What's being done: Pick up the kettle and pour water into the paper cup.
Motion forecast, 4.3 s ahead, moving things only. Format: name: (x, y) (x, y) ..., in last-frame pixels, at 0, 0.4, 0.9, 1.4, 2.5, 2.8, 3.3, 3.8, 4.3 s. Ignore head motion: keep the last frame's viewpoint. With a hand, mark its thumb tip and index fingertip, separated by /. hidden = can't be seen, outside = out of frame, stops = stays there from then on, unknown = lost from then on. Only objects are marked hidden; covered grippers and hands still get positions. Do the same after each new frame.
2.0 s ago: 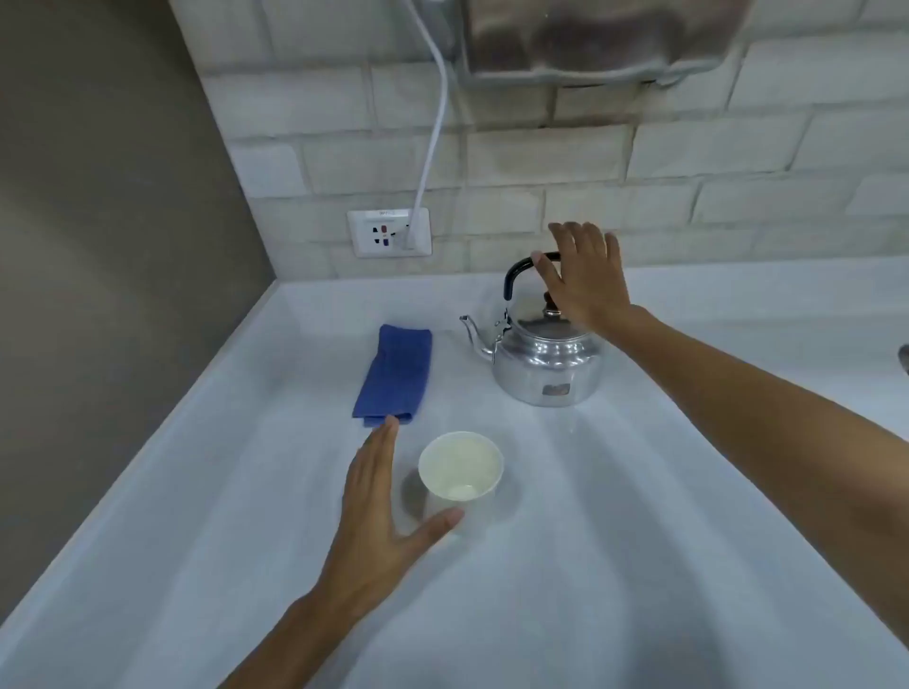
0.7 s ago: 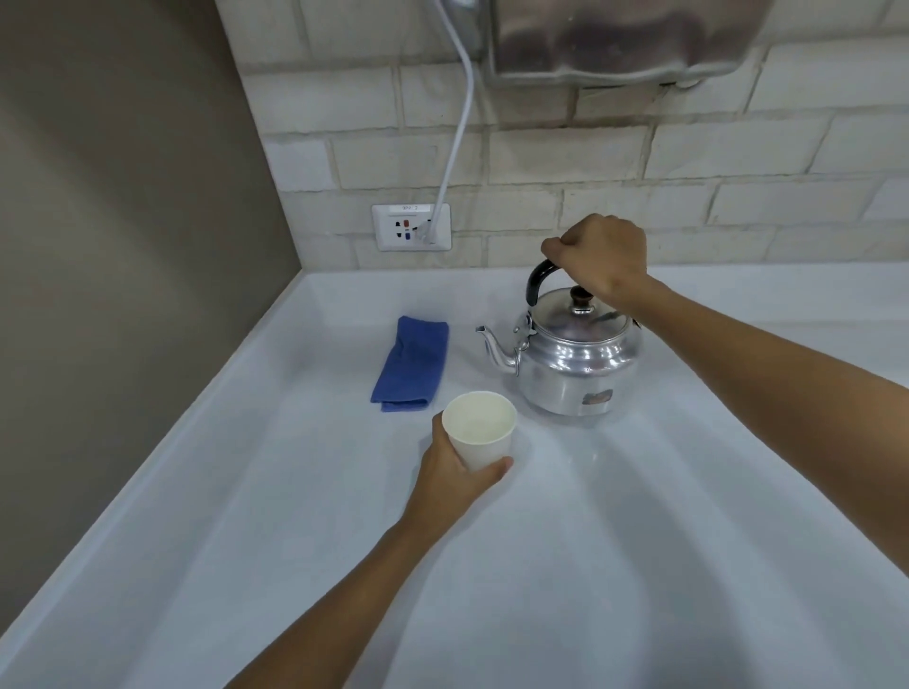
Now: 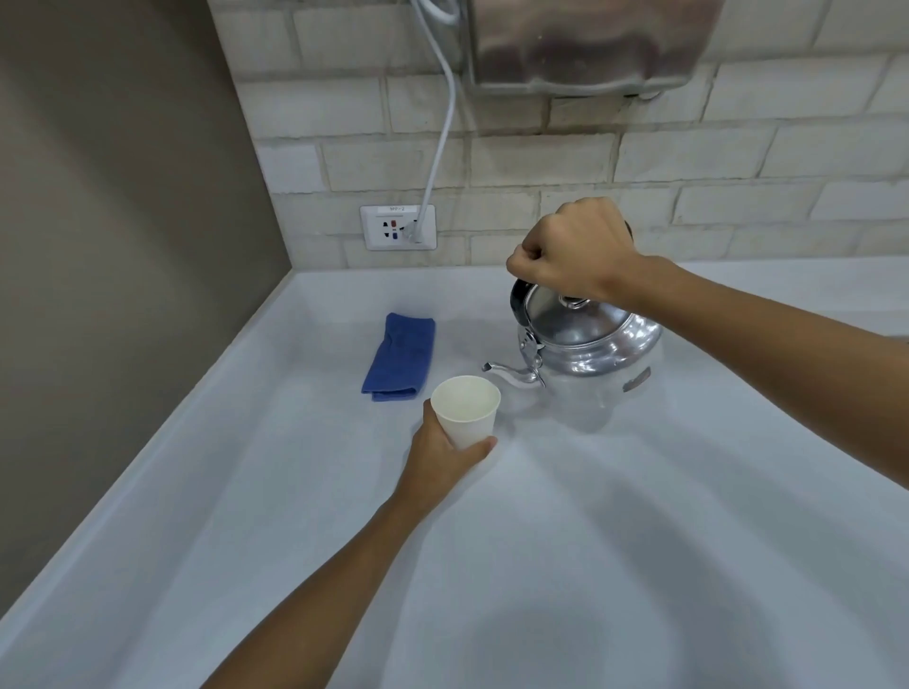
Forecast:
silver kettle with black handle: (592, 355) (588, 343) (587, 338) (588, 333) (598, 324) (601, 324) (601, 322) (595, 330) (570, 345)
right hand: (532, 250)/(564, 253) (516, 260)/(549, 266) (514, 259)/(544, 266) (510, 258)/(541, 263) (516, 246)/(549, 252) (517, 245)/(550, 252) (518, 245)/(550, 251) (521, 246)/(553, 256) (545, 233)/(570, 259)

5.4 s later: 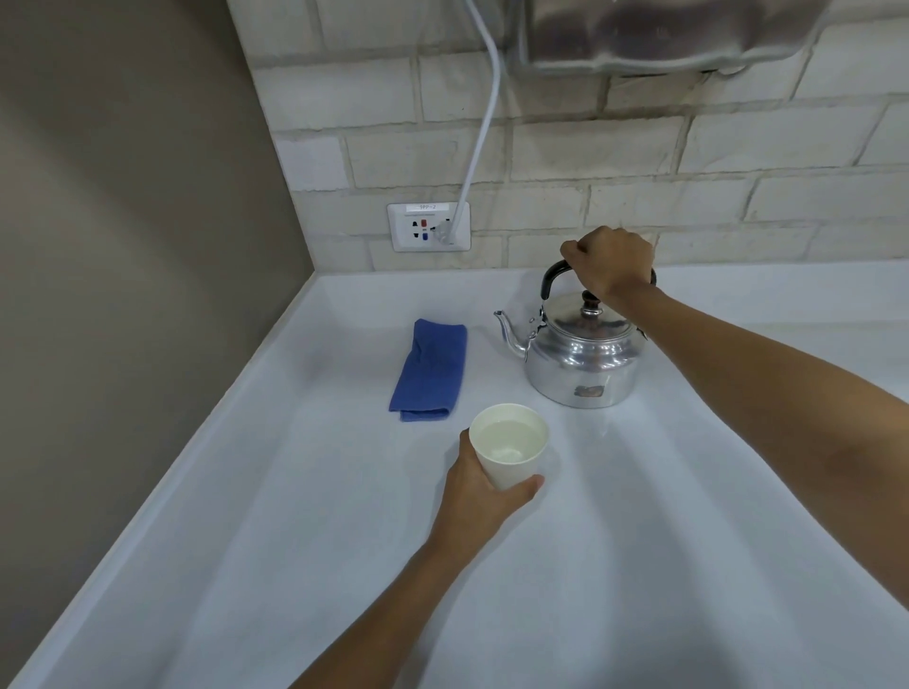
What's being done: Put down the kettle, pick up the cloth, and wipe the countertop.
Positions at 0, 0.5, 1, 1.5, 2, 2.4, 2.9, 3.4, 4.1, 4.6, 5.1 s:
folded blue cloth: (430, 369) (430, 369) (438, 377) (436, 444) (426, 487) (416, 509) (396, 554) (433, 612) (522, 645) (529, 642) (563, 674)
left hand: (545, 479)/(492, 422) (418, 427)/(423, 379) (451, 343)/(439, 324) (468, 422)/(476, 385) (445, 450)/(435, 410) (428, 465)/(406, 427) (405, 499)/(385, 457) (444, 550)/(419, 495) (535, 581)/(503, 517) (429, 540)/(410, 489) (431, 549)/(411, 496)
right hand: (578, 244)/(594, 273) (582, 444)/(603, 409) (596, 465)/(607, 422) (589, 467)/(601, 427) (580, 472)/(601, 428) (581, 473)/(603, 431) (581, 472)/(603, 432) (581, 472)/(604, 431) (582, 472)/(604, 431) (551, 527)/(575, 472) (553, 641)/(546, 595)

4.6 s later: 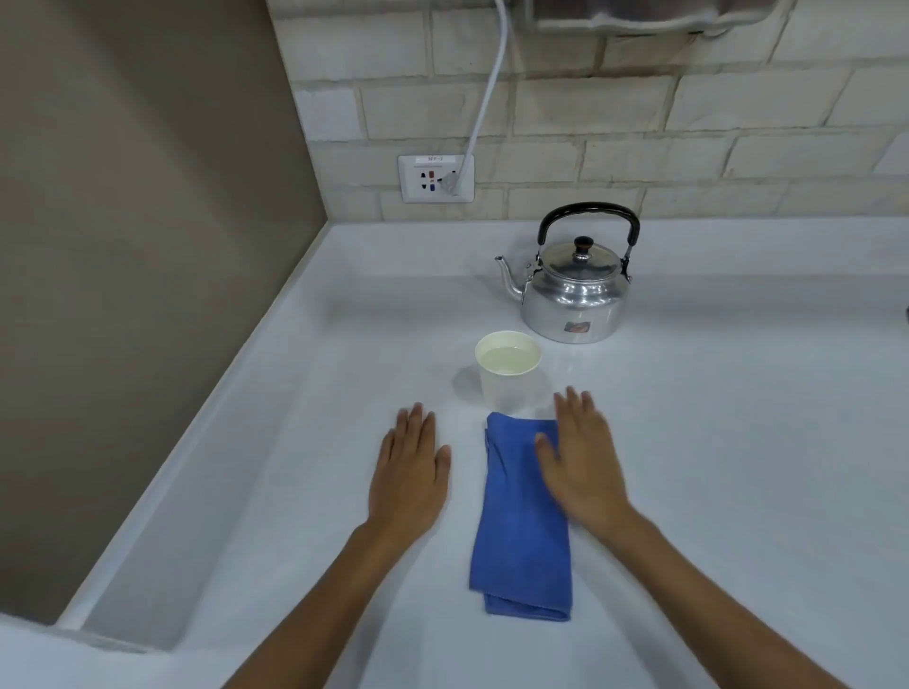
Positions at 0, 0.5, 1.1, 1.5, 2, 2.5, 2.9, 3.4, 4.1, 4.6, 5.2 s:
folded blue cloth: (521, 514) (547, 534) (615, 493) (573, 415) (631, 417) (628, 480) (573, 512) (576, 512) (467, 494) (432, 396) (458, 353)
left hand: (440, 441)/(423, 403) (441, 448)/(423, 408) (440, 447)/(424, 406) (446, 444)/(425, 410) (450, 447)/(430, 410) (443, 446)/(425, 406) (449, 444)/(433, 403) (613, 487)/(577, 431) (481, 458)/(474, 455) (447, 369)/(443, 342) (476, 337)/(485, 313)
right hand: (541, 428)/(562, 387) (541, 502)/(536, 480) (589, 467)/(593, 418) (545, 396)/(544, 359) (608, 397)/(612, 361) (604, 453)/(615, 409) (584, 436)/(591, 401) (612, 410)/(622, 379) (612, 414)/(620, 381) (612, 409)/(617, 377) (610, 407)/(613, 372)

